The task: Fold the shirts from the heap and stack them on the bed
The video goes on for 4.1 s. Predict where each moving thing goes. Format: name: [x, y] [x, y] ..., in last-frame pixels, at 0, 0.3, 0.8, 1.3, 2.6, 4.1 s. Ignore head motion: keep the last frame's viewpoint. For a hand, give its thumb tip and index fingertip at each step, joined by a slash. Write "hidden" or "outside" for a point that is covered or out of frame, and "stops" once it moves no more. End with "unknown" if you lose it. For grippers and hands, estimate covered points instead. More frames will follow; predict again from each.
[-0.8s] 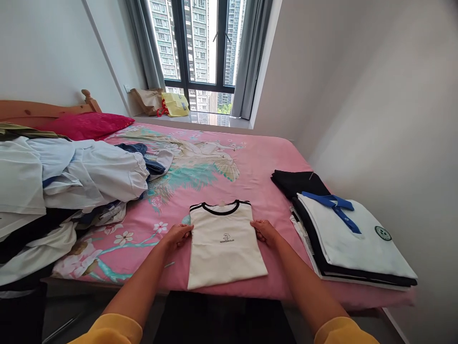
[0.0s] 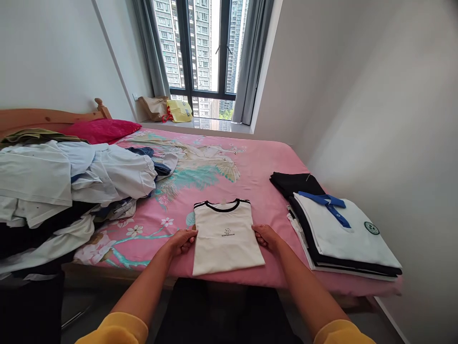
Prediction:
left hand: [200, 230]/[191, 238] [201, 230]/[192, 238] [199, 233]/[192, 241] [203, 242]/[192, 253] [220, 248]/[223, 235] [208, 216]/[200, 207]
right hand: [252, 225]/[257, 231] [252, 225]/[258, 232] [252, 228]/[259, 235] [253, 241]/[262, 247] [235, 247]/[230, 236] [239, 215]/[247, 207]

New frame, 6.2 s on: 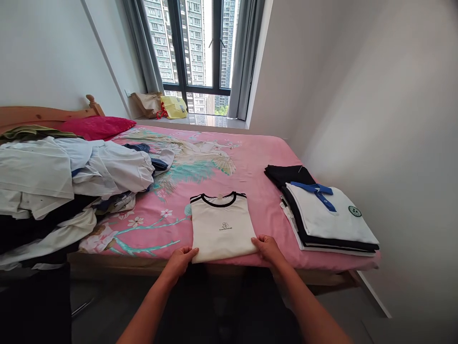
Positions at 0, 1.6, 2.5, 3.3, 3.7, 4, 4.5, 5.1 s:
left hand: [199, 249]/[196, 256] [197, 200]/[194, 200] [213, 206]/[214, 207] [211, 208]/[214, 201] [213, 213]/[211, 201] [208, 208]/[203, 198] [206, 210]/[198, 200] [211, 244]/[210, 227]
right hand: [253, 239]/[255, 246] [243, 198]/[245, 196] [224, 204]/[219, 204] [221, 204]/[219, 201] [217, 214]/[217, 206] [224, 205]/[227, 196] [230, 210]/[238, 200] [239, 243]/[242, 227]

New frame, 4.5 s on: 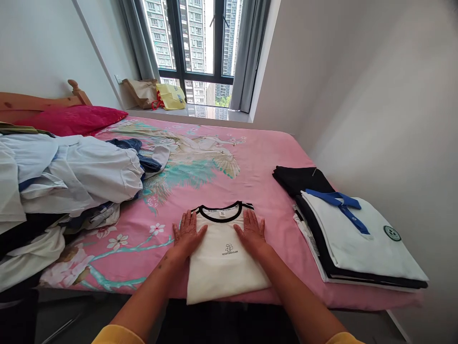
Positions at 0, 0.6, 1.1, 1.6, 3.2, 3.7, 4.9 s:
cream T-shirt with black collar: [225, 251] [225, 251] [225, 251] [227, 254] [271, 258] [394, 197] [394, 226]
left hand: [205, 225]/[196, 212] [212, 279]/[210, 253] [186, 323]/[182, 309] [198, 294]/[197, 294] [245, 259]/[239, 234] [358, 204]/[352, 197] [364, 249]/[345, 237]
right hand: [235, 225]/[244, 212] [248, 277]/[251, 251] [275, 311]/[280, 290] [271, 291]/[268, 287] [348, 244]/[333, 234] outside/[455, 211] [431, 253]/[423, 252]

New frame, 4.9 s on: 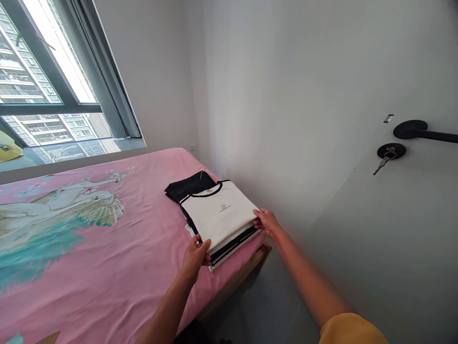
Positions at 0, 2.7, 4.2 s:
cream T-shirt with black collar: [220, 211] [163, 276] [163, 276]
left hand: [212, 240]/[207, 236] outside unknown
right hand: [253, 211]/[253, 211] outside unknown

